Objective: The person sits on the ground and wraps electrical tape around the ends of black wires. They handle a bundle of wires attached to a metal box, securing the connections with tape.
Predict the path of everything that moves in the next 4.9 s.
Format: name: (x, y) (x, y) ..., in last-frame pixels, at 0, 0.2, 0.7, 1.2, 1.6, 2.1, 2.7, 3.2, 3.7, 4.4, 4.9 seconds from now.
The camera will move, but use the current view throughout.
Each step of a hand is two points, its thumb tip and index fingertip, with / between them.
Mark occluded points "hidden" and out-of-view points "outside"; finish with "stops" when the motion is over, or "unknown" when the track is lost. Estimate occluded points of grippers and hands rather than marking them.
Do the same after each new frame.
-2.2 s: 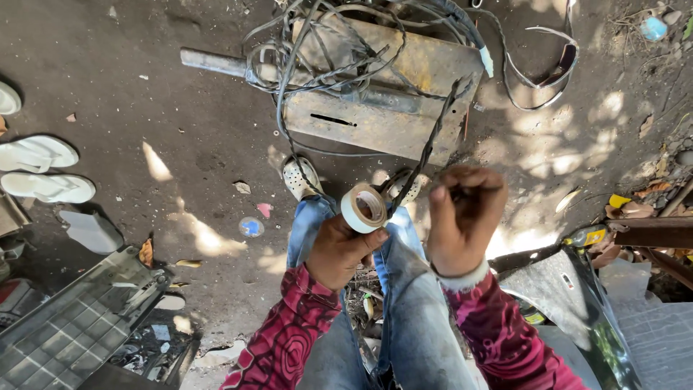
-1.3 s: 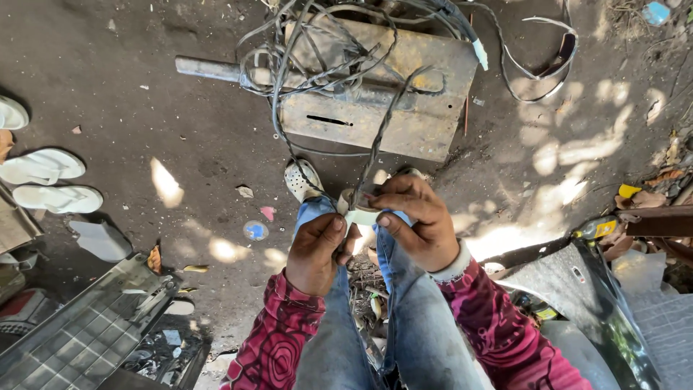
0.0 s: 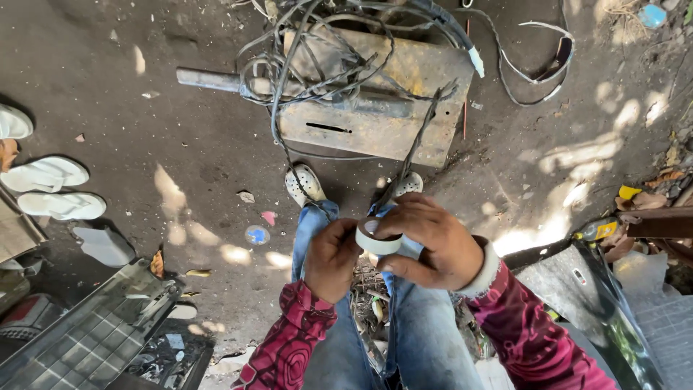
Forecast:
roll of white tape: (378, 236) (382, 231) (363, 222) (366, 220) (347, 218) (363, 230) (381, 233) (377, 215) (374, 200) (405, 209) (427, 234)
twisted black wire: (398, 182) (384, 179) (363, 186) (364, 189) (389, 192) (400, 184) (367, 194) (363, 192) (360, 198) (441, 224) (409, 224)
left hand: (362, 233)/(367, 228) (356, 227)/(362, 228) (337, 228)/(346, 233) (334, 224)/(345, 235) (357, 235)/(364, 232) (351, 236)/(355, 225) (357, 228)/(345, 225) (363, 223)/(354, 222) (347, 233)/(333, 223) (391, 264)/(394, 249) (392, 256)/(384, 249)
right hand: (381, 261)/(373, 226) (373, 264)/(386, 232) (375, 231)/(368, 210) (360, 228)/(361, 206) (371, 221)/(368, 197) (359, 253)/(358, 207) (367, 233)/(360, 213) (365, 213)/(370, 206) (379, 198)/(373, 178) (427, 242)/(421, 239) (437, 255)/(433, 209)

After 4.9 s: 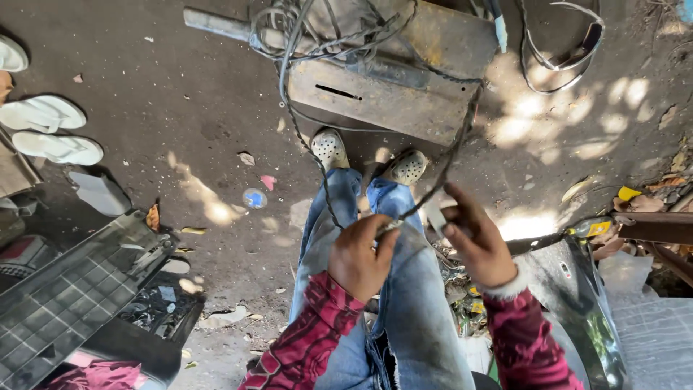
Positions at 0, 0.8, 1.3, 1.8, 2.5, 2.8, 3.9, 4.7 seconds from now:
roll of white tape: (436, 214) (441, 241) (402, 201) (420, 228) (426, 200) (398, 207) (379, 196) (398, 179)
twisted black wire: (420, 203) (430, 202) (436, 206) (432, 195) (440, 201) (432, 196) (410, 183) (413, 178)
left hand: (399, 233)/(391, 225) (408, 225)/(404, 219) (416, 237)/(408, 230) (407, 229)/(407, 205) (423, 232)/(419, 234) (416, 231)/(419, 226) (401, 217)/(403, 214) (393, 207)/(401, 217)
right hand: (445, 236)/(445, 189) (427, 245)/(440, 212) (432, 222)/(431, 205) (420, 238)/(434, 192) (429, 218)/(436, 192) (440, 213)/(445, 191) (420, 195)/(421, 173) (411, 205)/(412, 185)

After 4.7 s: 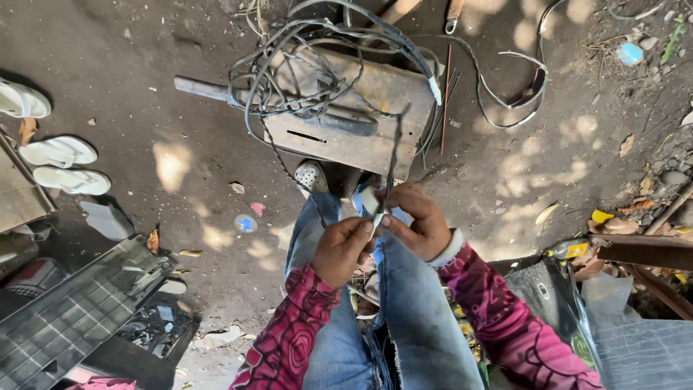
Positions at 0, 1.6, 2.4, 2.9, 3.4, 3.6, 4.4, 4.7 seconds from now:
roll of white tape: (370, 200) hidden (411, 208) (406, 204) (418, 220) (391, 209) (424, 224) (418, 220)
twisted black wire: (386, 199) hidden (403, 179) (421, 172) (410, 191) (410, 197) stops

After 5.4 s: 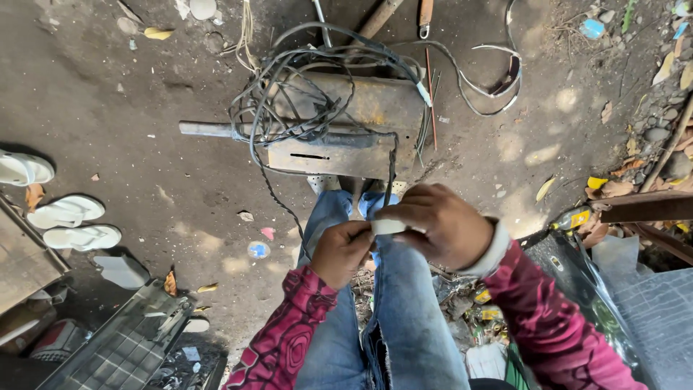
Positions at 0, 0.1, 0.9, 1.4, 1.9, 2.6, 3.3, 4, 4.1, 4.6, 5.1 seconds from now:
roll of white tape: (389, 225) (399, 224) (383, 233) (408, 232) (363, 235) (404, 227) (379, 227) (368, 232) (371, 234) (393, 234) (369, 226)
twisted black wire: (388, 198) (384, 200) (398, 194) (382, 210) (385, 217) (377, 211) (393, 193) (388, 214) (391, 213) (388, 205) (384, 214)
left hand: (373, 234)/(380, 237) (368, 234)/(377, 237) (385, 255)/(387, 261) (366, 249)/(376, 259) (377, 255)/(395, 260) (364, 245)/(378, 252) (388, 251)/(394, 254) (375, 250)/(394, 260) (378, 252)/(396, 250) (371, 250)/(378, 252) (374, 250)/(386, 260)
right hand: (395, 240)/(382, 211) (406, 243)/(392, 218) (407, 232)/(408, 198) (411, 243)/(394, 225) (387, 241)/(380, 231) (409, 245)/(398, 223) (381, 241)/(384, 202) (387, 240)/(380, 230) (392, 229)/(389, 221) (398, 247)/(384, 228) (389, 242)/(384, 234)

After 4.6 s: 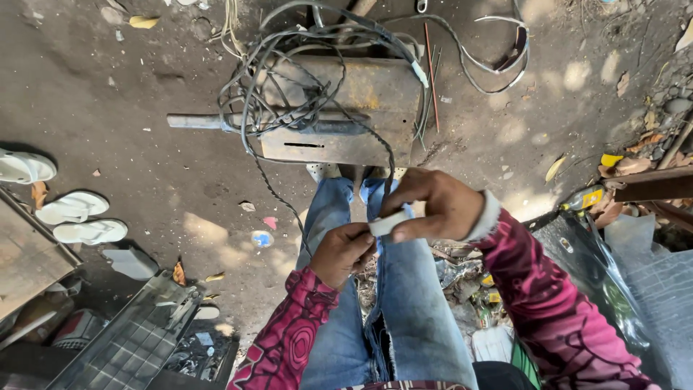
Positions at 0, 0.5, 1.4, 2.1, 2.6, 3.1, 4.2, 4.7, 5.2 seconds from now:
roll of white tape: (391, 223) (367, 215) (393, 220) (362, 208) (384, 231) (377, 218) (390, 232) (355, 227) (384, 233)
twisted black wire: (387, 192) (383, 202) (382, 197) (385, 177) (376, 203) (373, 182) (374, 210) (372, 186) (365, 211)
left hand: (370, 238)/(377, 240) (373, 239)/(385, 249) (368, 232)/(380, 239) (378, 241)/(387, 243) (363, 237)/(372, 244) (365, 236)/(357, 245) (360, 244)/(363, 248) (374, 250)/(384, 246) (353, 244)/(367, 249)
right hand: (396, 236)/(382, 217) (388, 231)/(382, 222) (402, 234)/(396, 216) (360, 234)/(360, 192) (387, 240)/(385, 230) (370, 216)/(375, 205) (381, 243)/(374, 227) (361, 224)/(360, 196) (378, 250)/(372, 227)

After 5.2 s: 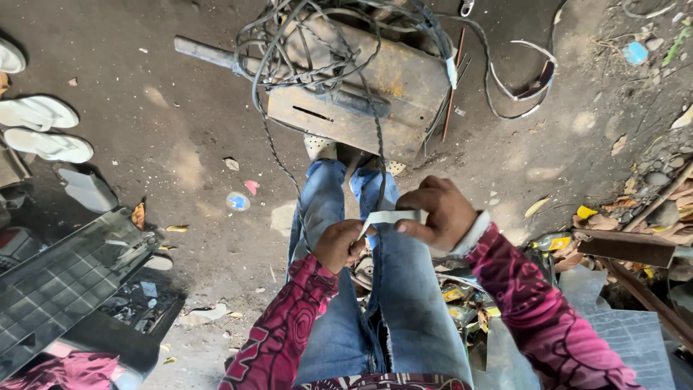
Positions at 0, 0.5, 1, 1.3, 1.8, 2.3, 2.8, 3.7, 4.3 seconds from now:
roll of white tape: (406, 218) (351, 208) (358, 203) (387, 223) (366, 220) (365, 213) (395, 225) (371, 221) (400, 219)
twisted black wire: (380, 195) (374, 196) (381, 161) (380, 196) (386, 202) (390, 162) (391, 204) stops
left hand: (360, 225)/(372, 234) (365, 225)/(374, 239) (373, 228)/(378, 232) (366, 228)/(375, 233) (379, 234)/(390, 239) (387, 231)/(389, 239) (382, 236)/(382, 243) (383, 246)/(380, 245) (374, 237)/(374, 246)
right hand: (397, 234)/(395, 209) (373, 213)/(368, 197) (359, 218)/(356, 194) (393, 234)/(389, 218) (392, 215)/(391, 207) (371, 218)/(368, 198) (400, 231)/(397, 220) (386, 217)/(394, 177) (407, 232)/(406, 216)

